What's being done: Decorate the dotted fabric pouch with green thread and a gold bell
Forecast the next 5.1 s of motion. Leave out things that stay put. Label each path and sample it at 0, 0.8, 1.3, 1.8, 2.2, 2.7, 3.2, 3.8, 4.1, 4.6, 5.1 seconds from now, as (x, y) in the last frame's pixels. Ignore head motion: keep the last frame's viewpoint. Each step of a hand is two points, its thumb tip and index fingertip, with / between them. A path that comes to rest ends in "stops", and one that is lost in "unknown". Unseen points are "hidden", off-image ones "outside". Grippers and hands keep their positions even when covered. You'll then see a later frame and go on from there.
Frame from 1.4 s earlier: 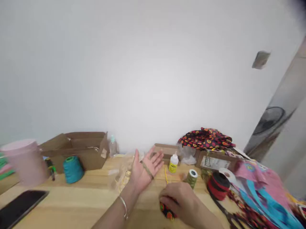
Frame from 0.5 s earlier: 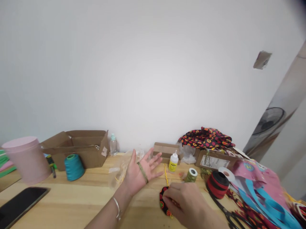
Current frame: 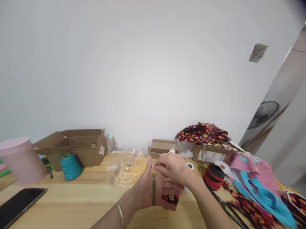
green thread coil: (154, 190) (135, 198) (111, 192) (144, 175) (141, 182) (138, 194) (147, 185) (135, 195) (131, 204) (136, 176) (142, 188)
left hand: (153, 161)/(179, 180) (144, 171)/(155, 178) (114, 162)/(125, 149) (148, 153)/(160, 146) (143, 157)/(160, 160) (137, 158)/(168, 180) (147, 158)/(169, 172) (153, 176)/(166, 186) (144, 189)/outside (138, 168)/(150, 149) (150, 168)/(162, 176)
right hand: (157, 166)/(156, 169) (186, 133)/(183, 134) (219, 155)/(214, 152) (150, 187)/(144, 192) (149, 194)/(147, 200) unknown

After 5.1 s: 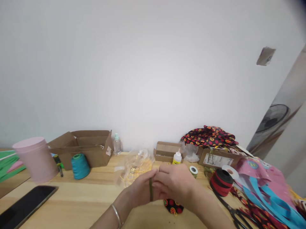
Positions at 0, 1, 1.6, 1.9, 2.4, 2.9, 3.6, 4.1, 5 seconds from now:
green thread coil: (151, 190) (151, 182) (141, 163) (144, 169) (157, 203) (157, 179) (165, 166) (160, 181) (178, 165)
left hand: (159, 169)/(171, 178) (158, 163)/(158, 191) (147, 151)/(150, 147) (143, 149)/(152, 144) (155, 169)/(183, 218) (152, 156)/(169, 160) (157, 143)/(177, 150) (152, 150)/(182, 166) (179, 141)/(199, 167)
right hand: (155, 182)/(157, 184) (170, 169)/(168, 172) (180, 164)/(179, 170) (165, 205)/(166, 210) (159, 176)/(159, 181) unknown

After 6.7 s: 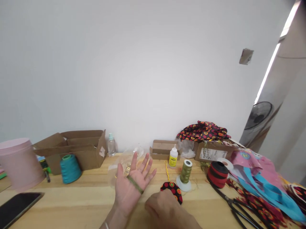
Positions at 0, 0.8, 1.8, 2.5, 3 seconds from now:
green thread coil: (135, 184) (148, 200) (148, 199) (134, 183) (155, 211)
left hand: (121, 164)/(136, 152) (148, 171)/(165, 195) (146, 170)/(164, 178) (121, 164)/(136, 156) (154, 176)/(172, 214)
right hand: (151, 211)/(154, 217) (153, 193)/(152, 195) (152, 194)/(151, 195) (153, 203)/(152, 209) (155, 191)/(157, 193)

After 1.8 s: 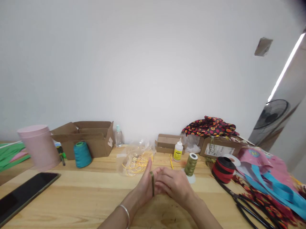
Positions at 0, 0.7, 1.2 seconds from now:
green thread coil: (153, 184) (140, 170) (160, 196)
left hand: (152, 159)/(169, 168) (128, 152)/(143, 146) (159, 165)/(176, 200)
right hand: (158, 181)/(157, 182) (158, 190)/(157, 195) (160, 178)/(162, 180)

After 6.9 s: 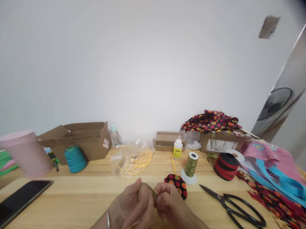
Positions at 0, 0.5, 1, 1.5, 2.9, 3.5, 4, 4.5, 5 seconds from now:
green thread coil: (150, 190) (158, 191) (153, 190) (153, 189) (147, 202) (153, 189) (163, 182) (166, 186) (153, 182)
left hand: (141, 174)/(135, 225) (158, 176)/(149, 216) (146, 168)/(138, 213) (151, 171)/(139, 211) (149, 174)/(147, 226) (158, 175)/(163, 195) (163, 180)/(158, 199) (163, 183)/(162, 197) (150, 166)/(149, 169)
right hand: (159, 202)/(156, 200) (156, 197)/(157, 196) (156, 202)/(159, 200) (151, 194)/(154, 193) (159, 196)/(153, 195) (161, 185)/(160, 186) (165, 183)/(161, 184) (165, 183)/(163, 181) (159, 189)/(158, 191)

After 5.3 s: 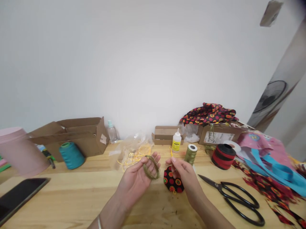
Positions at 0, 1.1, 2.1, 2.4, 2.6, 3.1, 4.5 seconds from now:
green thread coil: (151, 167) (160, 174) (156, 170) (160, 172) (159, 173) (152, 169) (150, 171)
left hand: (147, 159)/(144, 161) (155, 165)/(160, 174) (150, 161)/(156, 165) (155, 166)/(159, 174) (153, 163)/(157, 169) (144, 157)/(144, 160) (143, 159)/(143, 157)
right hand: (172, 158)/(167, 165) (158, 176)/(158, 181) (160, 175)/(155, 170) (161, 173)/(156, 172) (164, 175)/(162, 176) (164, 177)/(162, 181) (158, 177)/(155, 173)

